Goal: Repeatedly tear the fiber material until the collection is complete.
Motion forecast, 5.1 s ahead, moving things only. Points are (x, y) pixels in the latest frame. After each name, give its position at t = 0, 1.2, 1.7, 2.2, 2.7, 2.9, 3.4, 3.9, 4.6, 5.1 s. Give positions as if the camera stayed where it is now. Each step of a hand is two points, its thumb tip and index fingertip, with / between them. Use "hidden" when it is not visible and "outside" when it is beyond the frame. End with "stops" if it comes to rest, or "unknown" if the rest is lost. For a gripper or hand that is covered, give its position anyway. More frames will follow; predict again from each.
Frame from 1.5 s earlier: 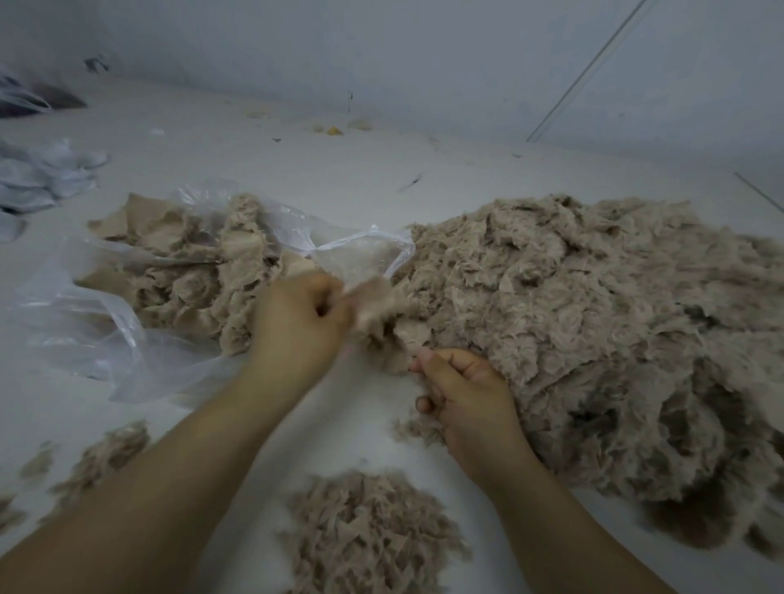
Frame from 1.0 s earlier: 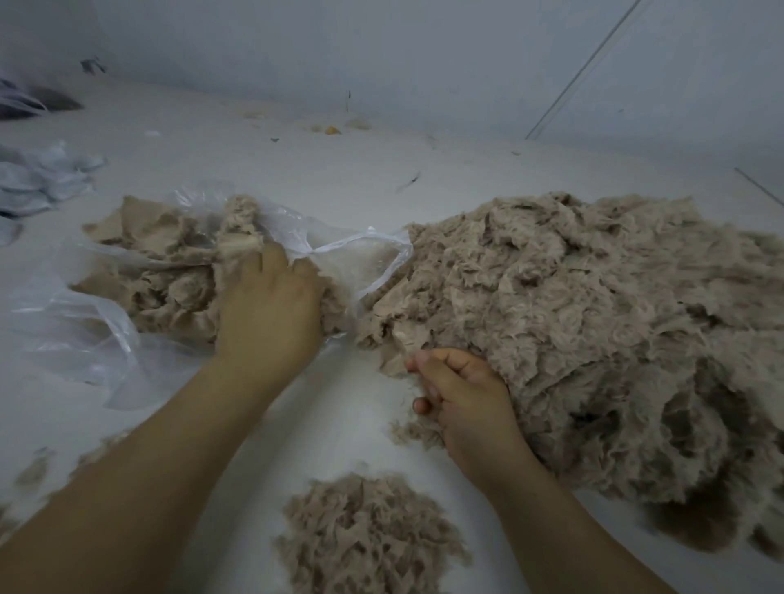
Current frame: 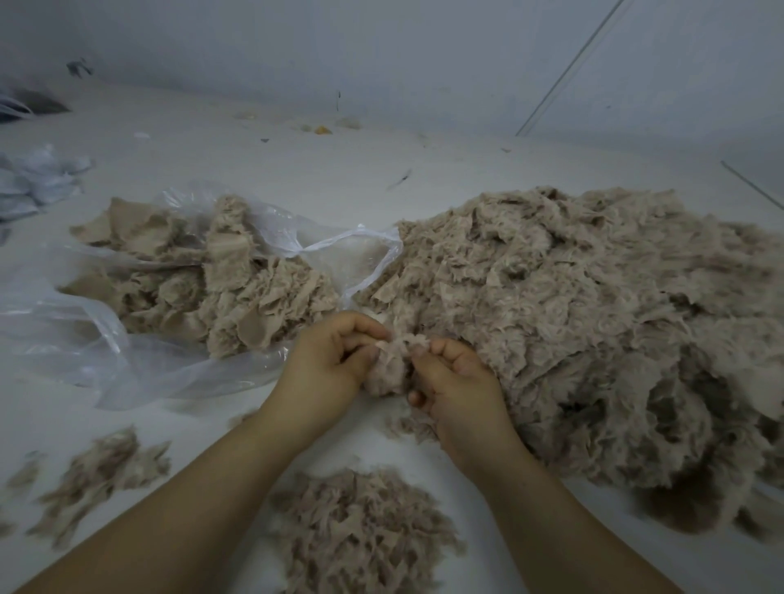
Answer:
beige fiber piece: (392, 364) (410, 348) (422, 358) (407, 351) (408, 355) (410, 349) (411, 350) (400, 344) (280, 286) (280, 286)
left hand: (370, 349)/(388, 339) (398, 308)/(405, 301) (397, 350)/(396, 356) (369, 336)/(371, 352) (395, 358)/(371, 365) (406, 356)/(392, 381) (370, 380)/(355, 400) (374, 336)/(375, 344) (398, 360)/(383, 342) (407, 356)/(412, 361)
right hand: (411, 348)/(404, 353) (413, 334)/(394, 363) (423, 343)/(414, 362) (417, 353)/(432, 380) (417, 354)/(435, 383) (423, 338)/(419, 375) (416, 342)/(411, 366) (418, 340)/(401, 378) (425, 337)/(402, 368) (417, 334)/(429, 381)

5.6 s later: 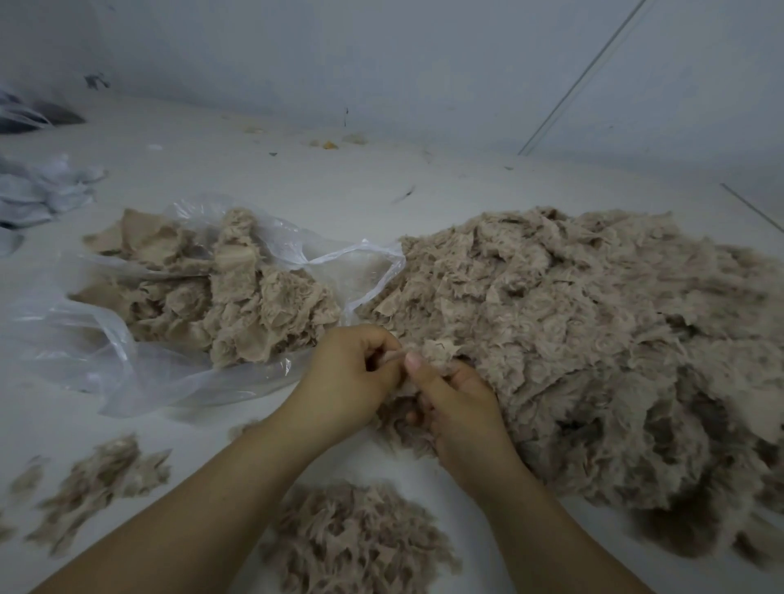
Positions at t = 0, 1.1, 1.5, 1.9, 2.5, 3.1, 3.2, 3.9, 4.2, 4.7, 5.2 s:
rounded beige fiber piece: (431, 356) (408, 368) (403, 380) (411, 383) (412, 382) (406, 383) (405, 380) (393, 367) (343, 343) (268, 308) (268, 308)
left hand: (404, 358)/(401, 371) (415, 363)/(417, 335) (383, 352)/(386, 354) (382, 441)/(376, 445) (375, 366)/(381, 372) (405, 372)/(386, 403) (397, 379)/(374, 408) (380, 353)/(371, 381) (261, 287)/(251, 295) (359, 393)/(379, 359) (386, 352)/(402, 361)
right hand: (407, 361)/(397, 380) (394, 376)/(385, 388) (413, 363)/(400, 374) (425, 354)/(401, 365) (424, 355)/(395, 366) (414, 357)/(398, 385) (418, 357)/(397, 375) (426, 350)/(409, 395) (430, 350)/(416, 389) (417, 353)/(407, 388) (393, 369)/(382, 374)

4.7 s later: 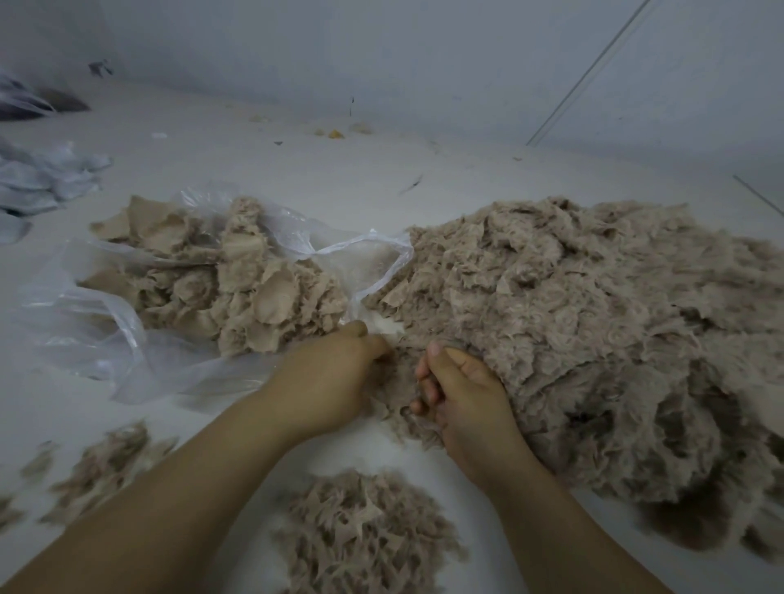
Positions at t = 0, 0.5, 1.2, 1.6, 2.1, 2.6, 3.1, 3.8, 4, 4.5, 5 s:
beige fiber piece: hidden (408, 357) (381, 348) (394, 346) (374, 323) (398, 354) (397, 366) (396, 365) (393, 354) (395, 353) hidden
left hand: (366, 383)/(386, 349) (395, 342)/(411, 351) (362, 331)/(375, 332) (395, 352)/(396, 341) (372, 321)/(367, 335) (405, 344)/(405, 367) (393, 327)/(381, 365) (406, 342)/(388, 369) (365, 315)/(371, 342) (393, 341)/(386, 330) (277, 305)/(285, 301)
right hand: (426, 344)/(416, 378) (401, 359)/(391, 364) (419, 358)/(414, 378) (415, 354)/(409, 343) (411, 357)/(406, 364) (411, 356)/(403, 369) (407, 356)/(403, 379) (410, 357)/(403, 373) (414, 354)/(403, 376) (414, 350)/(406, 384) (420, 350)/(397, 365)

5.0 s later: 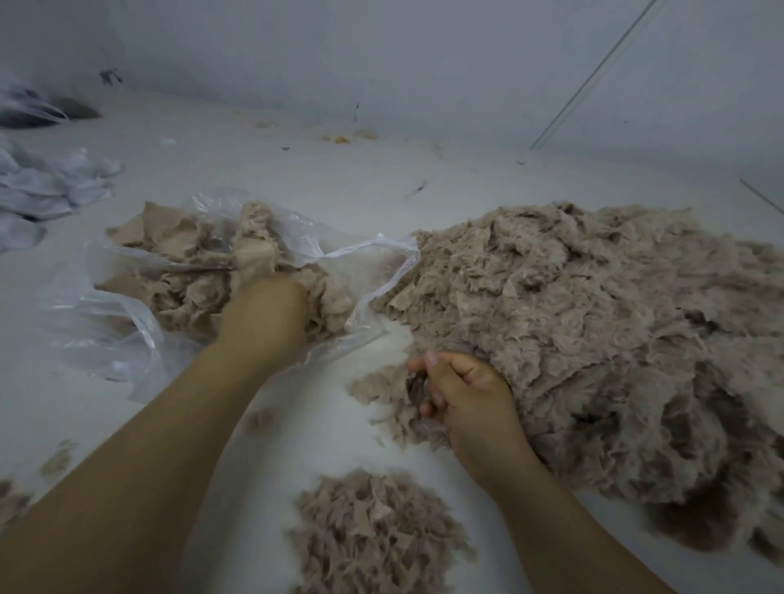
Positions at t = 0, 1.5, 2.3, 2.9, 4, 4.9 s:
beige fiber scrap: hidden (369, 336) (400, 363) (410, 367) (425, 380) hidden
left hand: (286, 307)/(294, 304) (361, 331)/(363, 328) (398, 355)/(397, 355) (384, 416)/(381, 416) (399, 363)/(410, 360) (423, 368)/(397, 345)
right hand: (427, 352)/(405, 367) (424, 354)/(421, 361) (415, 349)/(412, 366) (419, 362)/(418, 371) (424, 353)/(405, 375) (425, 352)/(420, 393)

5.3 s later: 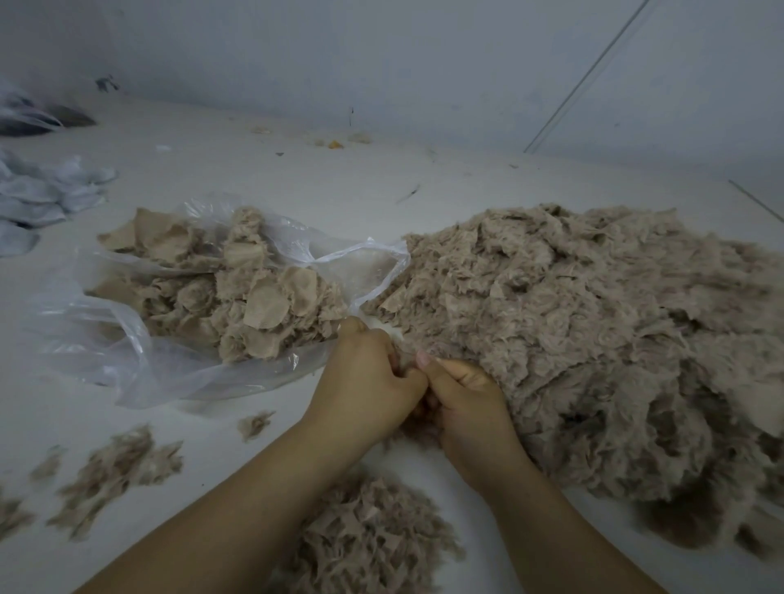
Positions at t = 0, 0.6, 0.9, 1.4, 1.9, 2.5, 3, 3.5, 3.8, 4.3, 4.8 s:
beige fiber piece: (408, 365) (408, 367) (403, 358) (407, 371) (401, 359) (324, 333) (264, 312) stops
left hand: (414, 369)/(394, 373) (418, 349)/(406, 353) (373, 337)/(376, 351) (399, 349)/(397, 349) (384, 329)/(381, 337) (254, 306)/(246, 310) (391, 363)/(380, 374) (400, 348)/(401, 359) (386, 349)/(387, 350) (380, 341)/(380, 353) (391, 356)/(406, 338)
right hand: (417, 354)/(416, 397) (422, 351)/(399, 375) (423, 349)/(407, 368) (422, 348)/(404, 370) (427, 350)/(408, 377) (430, 349)/(404, 371) (433, 344)/(408, 369) (410, 343)/(420, 386) (421, 347)/(428, 376) (421, 358)/(406, 367) (408, 343)/(398, 376)

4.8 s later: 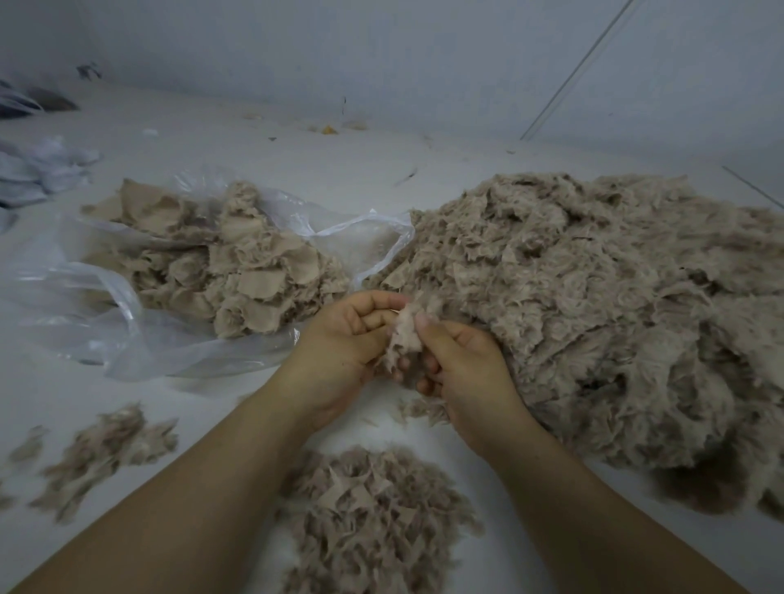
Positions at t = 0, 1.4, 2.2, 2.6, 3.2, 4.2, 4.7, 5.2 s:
beige fiber piece: (408, 333) (408, 327) (405, 333) (409, 323) (419, 335) (421, 329) (429, 328) (419, 336)
left hand: (398, 328)/(413, 308) (419, 335)/(411, 319) (374, 403)/(392, 409) (401, 332)/(393, 354) (404, 357)/(385, 362) (365, 311)/(358, 339) (411, 331)/(376, 366) (407, 336)/(393, 335)
right hand: (416, 313)/(404, 350) (409, 333)/(411, 357) (421, 321)/(427, 351) (422, 322)/(425, 345) (421, 318)/(405, 328) (422, 318)/(409, 325) (419, 317)/(400, 328) (421, 320)/(405, 337)

